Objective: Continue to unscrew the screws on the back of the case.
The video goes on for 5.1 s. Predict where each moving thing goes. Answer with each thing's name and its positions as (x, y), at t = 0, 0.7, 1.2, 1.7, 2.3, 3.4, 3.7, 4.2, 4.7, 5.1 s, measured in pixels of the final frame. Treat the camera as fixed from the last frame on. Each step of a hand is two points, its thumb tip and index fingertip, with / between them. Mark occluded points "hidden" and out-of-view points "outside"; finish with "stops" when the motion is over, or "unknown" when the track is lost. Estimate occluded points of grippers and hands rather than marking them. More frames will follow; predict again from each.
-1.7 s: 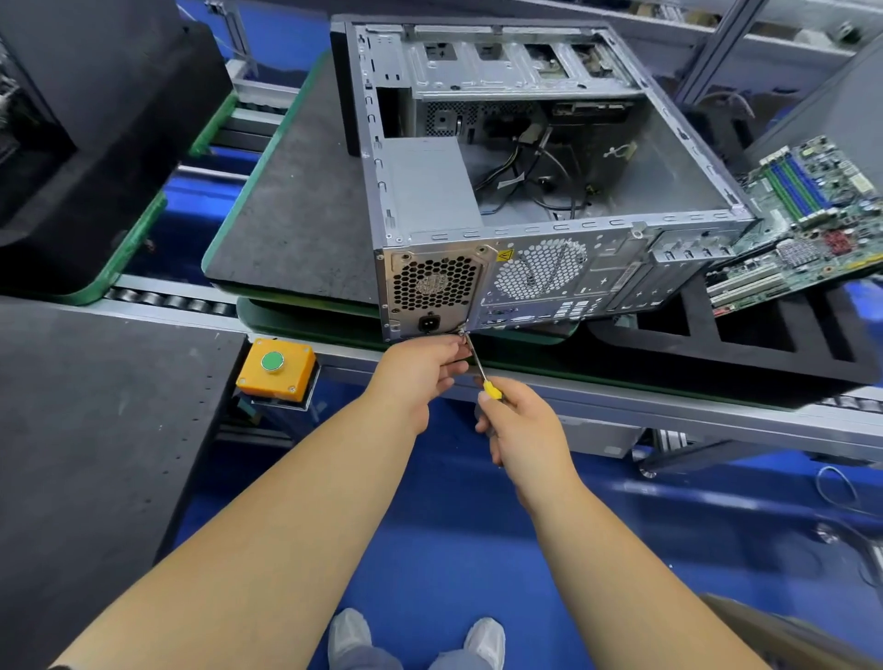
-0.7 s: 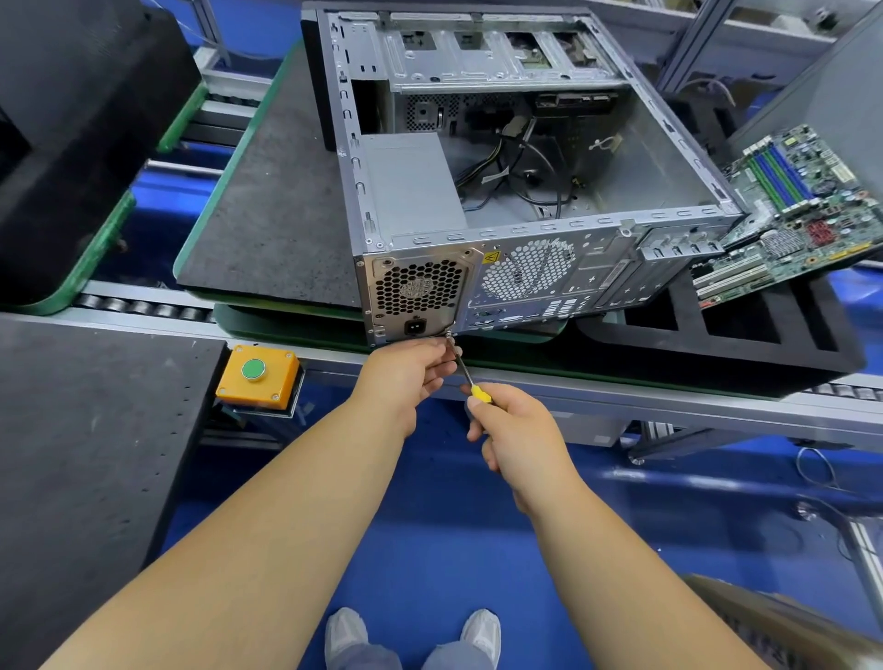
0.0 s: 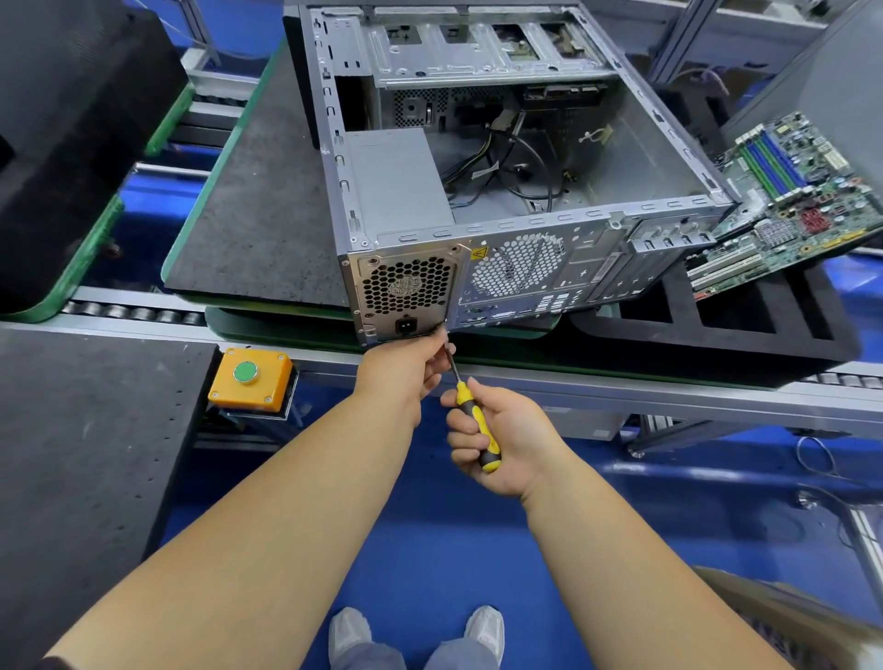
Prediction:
yellow and black screwdriver: (468, 402) (460, 378) (470, 385) (468, 398) (456, 370) (461, 389) (455, 391) (461, 400) (460, 392) (459, 403)
right hand: (466, 383)/(442, 403) (464, 379)/(466, 407) (457, 375)/(461, 406) (465, 375)/(447, 395) (461, 392)/(468, 386) (452, 384)/(451, 398) (441, 392)/(459, 386) (462, 379)/(436, 398) (440, 387)/(463, 397) (452, 377)/(437, 404)

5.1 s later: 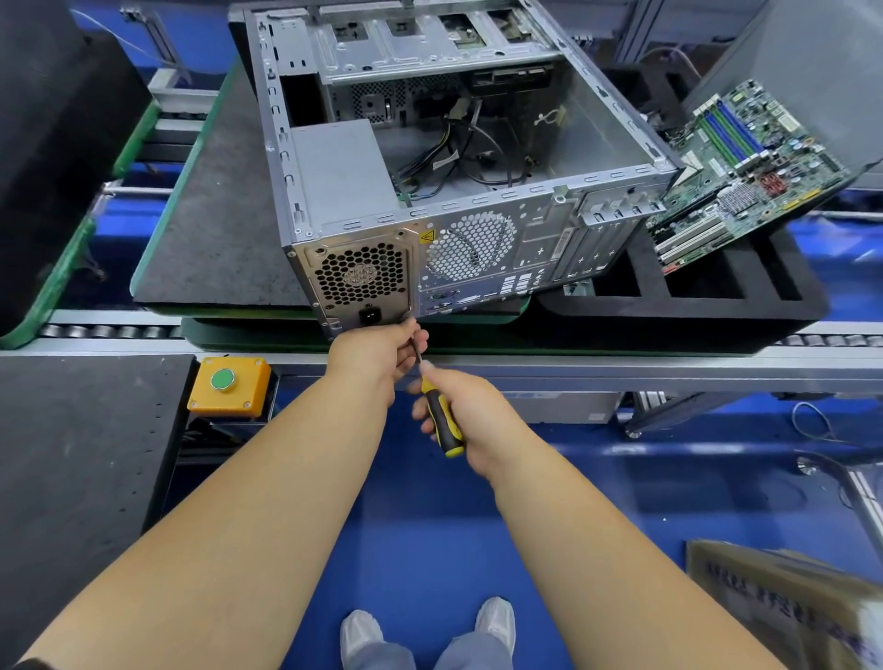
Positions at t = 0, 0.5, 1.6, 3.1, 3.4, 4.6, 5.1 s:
right hand: (422, 365)/(409, 392) (414, 374)/(418, 383) (414, 379)/(430, 389) (407, 378)/(426, 385) (438, 377)/(415, 400) (436, 378)/(410, 402) (414, 384)/(425, 397)

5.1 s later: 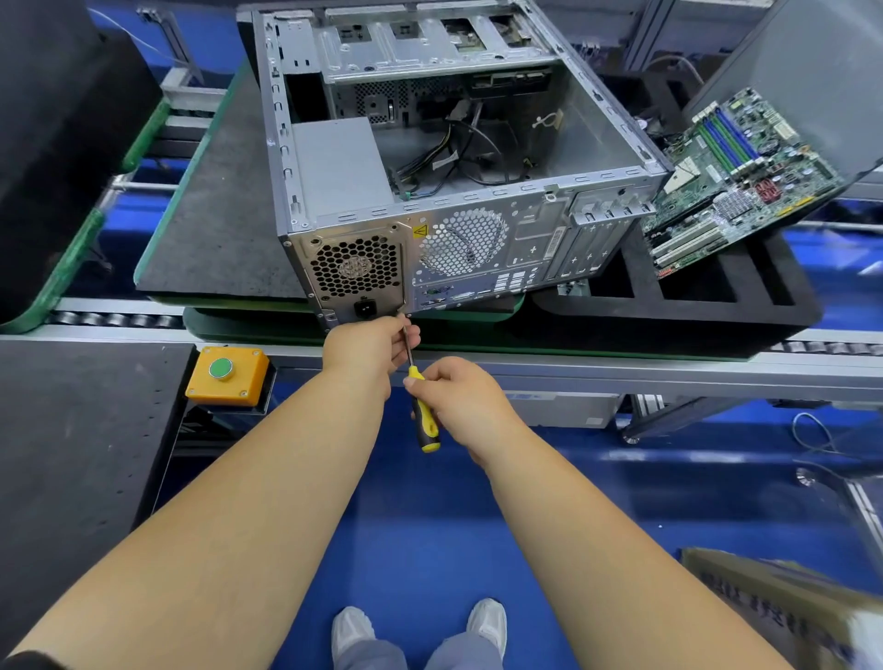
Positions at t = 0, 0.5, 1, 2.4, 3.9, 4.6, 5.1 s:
yellow and black screwdriver: (417, 384) (419, 381) (415, 386) (415, 383) (517, 328) (767, 239) (806, 160)
small metal screw: hidden hidden hidden hidden hidden (717, 227) (808, 121)
left hand: (400, 319)/(410, 319) (404, 319)/(411, 323) (400, 317)/(411, 320) (403, 318)/(409, 320) (457, 311)/(465, 321) (709, 231)/(721, 255) (799, 107)/(815, 117)
right hand: (406, 376)/(417, 390) (410, 388)/(432, 381) (412, 375)/(396, 393) (407, 376)/(397, 387) (507, 338)/(497, 353) (715, 246)/(732, 243) (783, 162)/(786, 164)

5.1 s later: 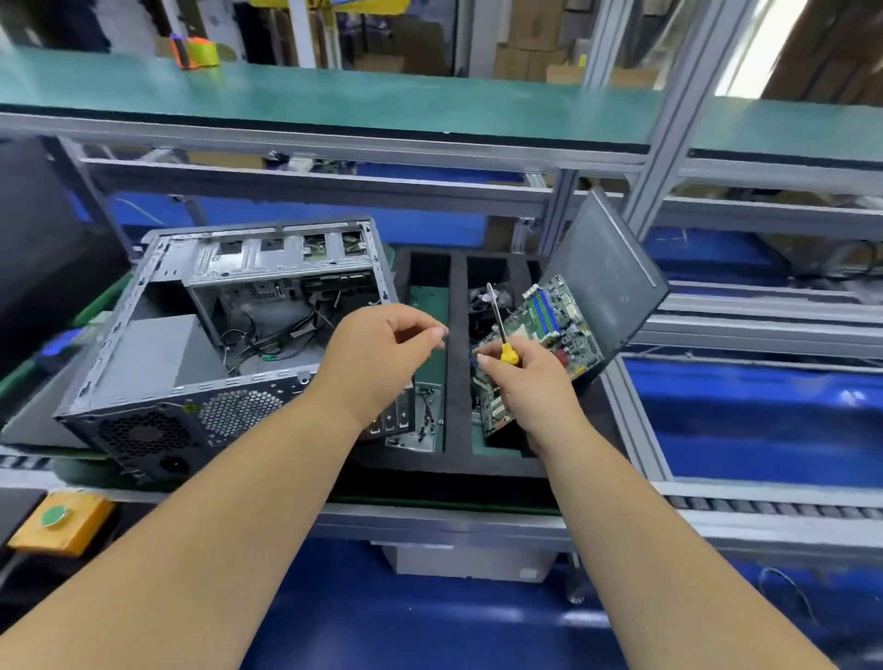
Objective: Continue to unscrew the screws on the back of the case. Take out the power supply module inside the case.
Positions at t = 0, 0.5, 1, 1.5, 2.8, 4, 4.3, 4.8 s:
yellow and black screwdriver: (508, 352) (450, 339) (464, 371) (461, 384) (477, 384) stops
open metal computer case: (248, 338) (248, 338) (248, 338) (248, 338) (283, 324) (283, 279) (280, 278) (294, 276)
left hand: (436, 329)/(447, 336) (403, 319)/(405, 288) (395, 316)/(398, 294) (392, 313)/(398, 295) (168, 343)/(159, 305) (186, 273)/(190, 244) (185, 270)/(189, 241) (156, 322)/(171, 247)
right hand: (479, 356)/(478, 358) (429, 339)/(437, 339) (455, 363)/(467, 364) (446, 378)/(467, 371) (268, 349)/(300, 344) (252, 278)/(278, 304) (248, 275)/(275, 300) (184, 261)/(209, 257)

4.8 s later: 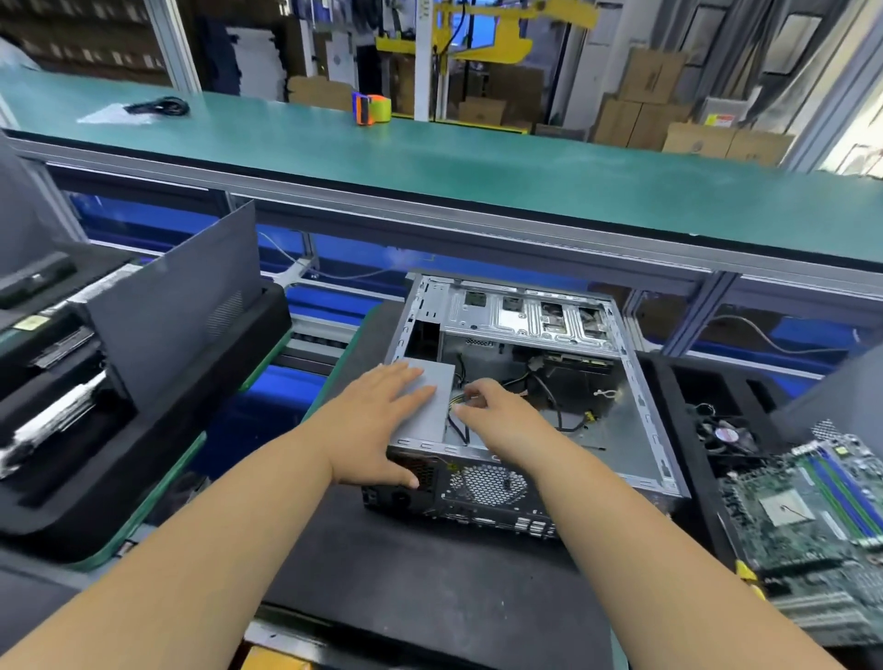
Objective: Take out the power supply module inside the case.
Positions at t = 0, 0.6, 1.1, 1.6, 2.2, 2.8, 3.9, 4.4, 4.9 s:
gray power supply unit: (425, 406) (420, 401) (423, 393) (419, 394) (423, 387) (428, 387) (437, 388) (438, 392) (459, 405)
left hand: (421, 479)/(434, 377) (393, 452)/(422, 375) (387, 443)/(419, 375) (417, 420)/(421, 356) (429, 412)/(426, 355) (430, 394)/(409, 335) (440, 403)/(405, 328) (438, 393)/(400, 322) (425, 340)/(396, 296)
right hand: (451, 400)/(461, 385) (418, 408)/(431, 380) (420, 398)/(427, 377) (425, 397)/(432, 384) (428, 383)/(438, 358) (441, 381)/(439, 381) (400, 372)/(466, 333) (412, 375)/(465, 348) (463, 373)/(508, 359)

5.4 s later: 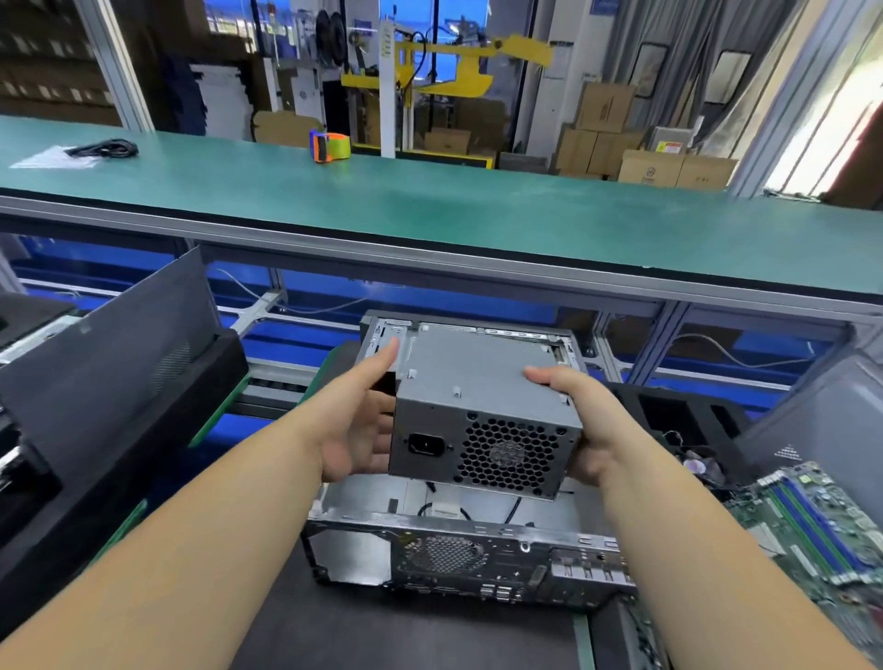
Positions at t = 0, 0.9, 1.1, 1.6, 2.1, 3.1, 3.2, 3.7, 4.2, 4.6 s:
gray power supply unit: (483, 407) (511, 445) (502, 436) (519, 399) (679, 394) (677, 418) (659, 425) (623, 444) (627, 446) (656, 449)
left hand: (406, 345)/(436, 409) (522, 454)/(500, 349) (520, 460)/(511, 347) (501, 401)/(505, 320) (661, 400)/(658, 317) (642, 380)/(637, 329) (622, 380)/(615, 330) (563, 396)/(557, 352) (555, 412)/(544, 367) (484, 458)/(436, 437)
right hand: (517, 381)/(512, 393) (582, 382)/(592, 291) (576, 397)/(542, 337) (574, 429)/(586, 341) (711, 423)/(680, 319) (654, 384)/(708, 387) (635, 393)/(686, 394) (598, 422)/(648, 424) (609, 421)/(668, 409) (568, 415)/(569, 366)

